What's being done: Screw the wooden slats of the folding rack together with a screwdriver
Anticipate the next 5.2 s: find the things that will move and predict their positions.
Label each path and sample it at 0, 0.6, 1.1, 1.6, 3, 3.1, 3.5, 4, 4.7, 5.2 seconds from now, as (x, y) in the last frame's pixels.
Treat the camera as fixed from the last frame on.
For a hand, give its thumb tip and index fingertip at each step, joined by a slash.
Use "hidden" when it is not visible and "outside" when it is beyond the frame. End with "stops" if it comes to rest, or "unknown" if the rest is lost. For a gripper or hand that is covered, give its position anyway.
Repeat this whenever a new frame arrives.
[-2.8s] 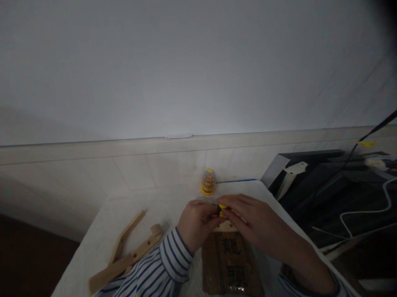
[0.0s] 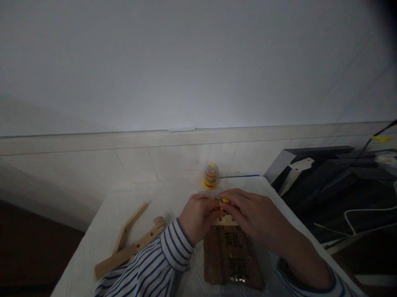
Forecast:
right hand: (225, 206)/(218, 202) (226, 206)/(217, 193) (225, 205)/(215, 199) (224, 205)/(218, 201) (226, 207)/(217, 201) (226, 207)/(218, 201) (225, 207)/(219, 202) (225, 205)/(220, 202) (225, 206)/(216, 200) (226, 206)/(219, 202)

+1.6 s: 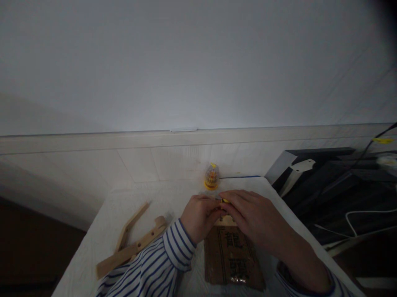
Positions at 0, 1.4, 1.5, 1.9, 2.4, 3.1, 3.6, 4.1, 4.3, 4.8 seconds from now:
left hand: (225, 213)/(227, 215) (225, 214)/(226, 214) (225, 214)/(226, 214) (227, 213)/(226, 216) (227, 214)/(222, 215) (226, 214)/(222, 216) (227, 215)/(222, 217) (226, 214)/(226, 215) (226, 214)/(225, 216) (223, 213)/(219, 216)

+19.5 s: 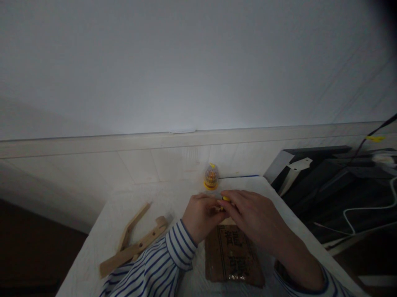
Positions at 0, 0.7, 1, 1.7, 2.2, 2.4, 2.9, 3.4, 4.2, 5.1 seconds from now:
right hand: (223, 203)/(223, 202) (226, 206)/(215, 202) (225, 207)/(216, 204) (224, 205)/(220, 202) (223, 205)/(222, 203) (222, 206)/(220, 203) (225, 206)/(215, 198) (225, 205)/(218, 199) (223, 204)/(224, 204) (222, 204)/(215, 199)

